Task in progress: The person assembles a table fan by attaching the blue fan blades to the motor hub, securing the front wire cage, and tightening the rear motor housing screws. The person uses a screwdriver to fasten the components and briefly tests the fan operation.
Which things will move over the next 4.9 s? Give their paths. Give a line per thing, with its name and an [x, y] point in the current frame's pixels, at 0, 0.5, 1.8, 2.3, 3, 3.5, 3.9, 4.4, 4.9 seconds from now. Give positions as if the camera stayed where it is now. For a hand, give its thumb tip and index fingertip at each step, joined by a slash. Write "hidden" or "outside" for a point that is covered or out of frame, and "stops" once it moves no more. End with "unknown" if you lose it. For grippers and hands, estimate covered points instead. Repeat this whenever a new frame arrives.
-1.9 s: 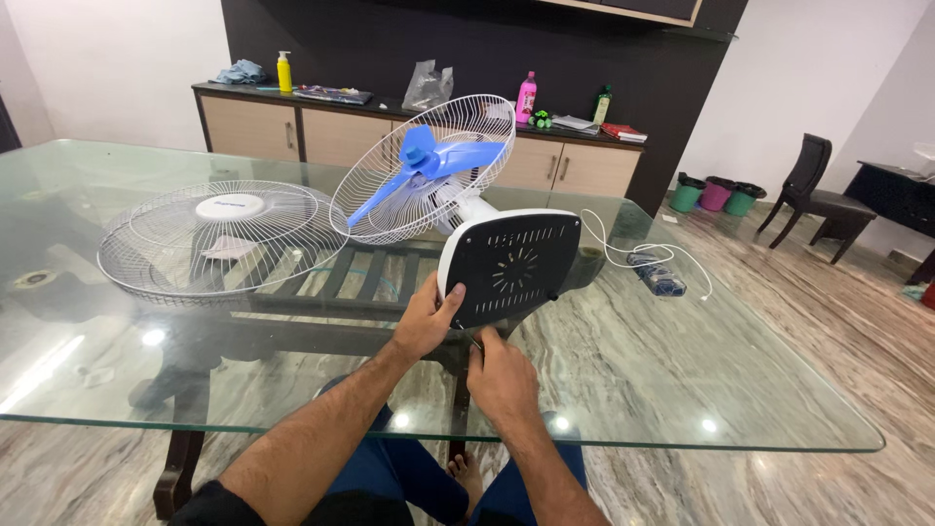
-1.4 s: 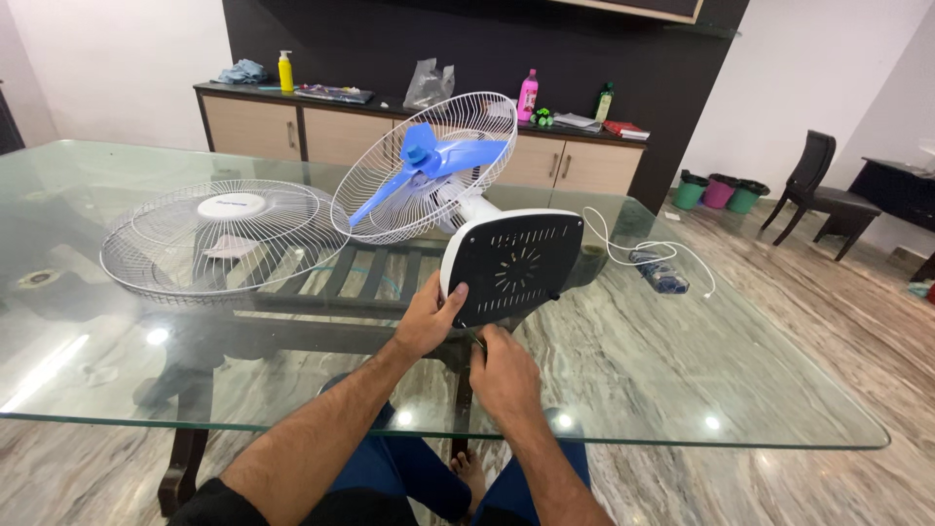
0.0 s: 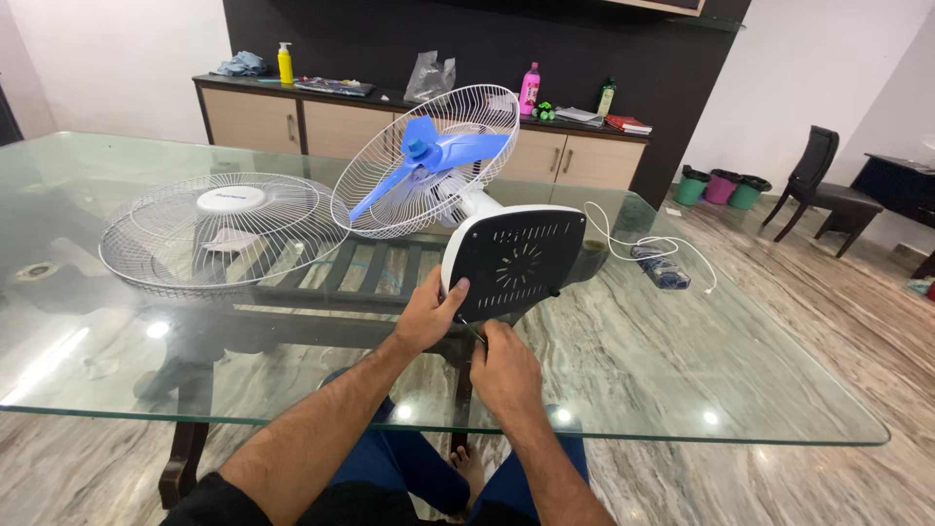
green-handled screwdriver: [479, 338] [479, 342] [508, 315] [506, 317] [497, 302] [496, 296] [494, 283] stops
left hand: [466, 282]/[461, 277] [466, 284]/[461, 278] [466, 288]/[460, 282] [483, 266]/[470, 229] [482, 275]/[463, 240] stops
right hand: [477, 345]/[481, 338] [475, 344]/[482, 342] [503, 323]/[510, 318] [501, 319]/[508, 305] [489, 303]/[492, 283] stops

